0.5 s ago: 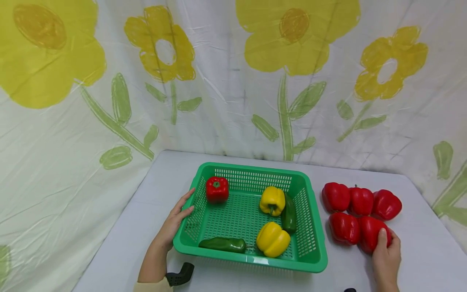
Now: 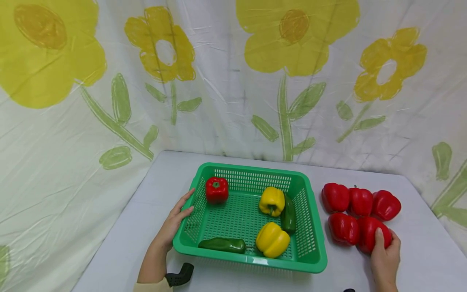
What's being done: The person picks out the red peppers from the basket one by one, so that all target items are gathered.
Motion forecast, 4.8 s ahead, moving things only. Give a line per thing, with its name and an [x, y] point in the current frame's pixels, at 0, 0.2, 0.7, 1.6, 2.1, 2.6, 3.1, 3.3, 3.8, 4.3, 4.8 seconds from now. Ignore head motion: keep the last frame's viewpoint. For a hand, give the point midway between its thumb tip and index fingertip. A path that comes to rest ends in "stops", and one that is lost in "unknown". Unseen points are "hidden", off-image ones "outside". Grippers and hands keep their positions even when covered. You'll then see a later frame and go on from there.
right hand: [385, 230] [385, 229] [385, 228] [399, 221] [385, 202] [362, 180] [334, 160] [320, 156] [290, 153] [251, 169] [222, 185]

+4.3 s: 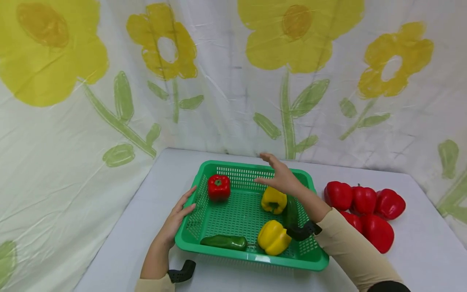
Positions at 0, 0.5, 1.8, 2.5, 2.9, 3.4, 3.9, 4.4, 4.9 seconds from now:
red bell pepper: [219, 187] [219, 187] [217, 188] [219, 193] [228, 198] [242, 203] [253, 203] [263, 208] [279, 213]
right hand: [253, 167] [224, 183] [214, 189] [215, 191] [220, 189] [235, 187] [246, 187] [258, 191] [275, 196]

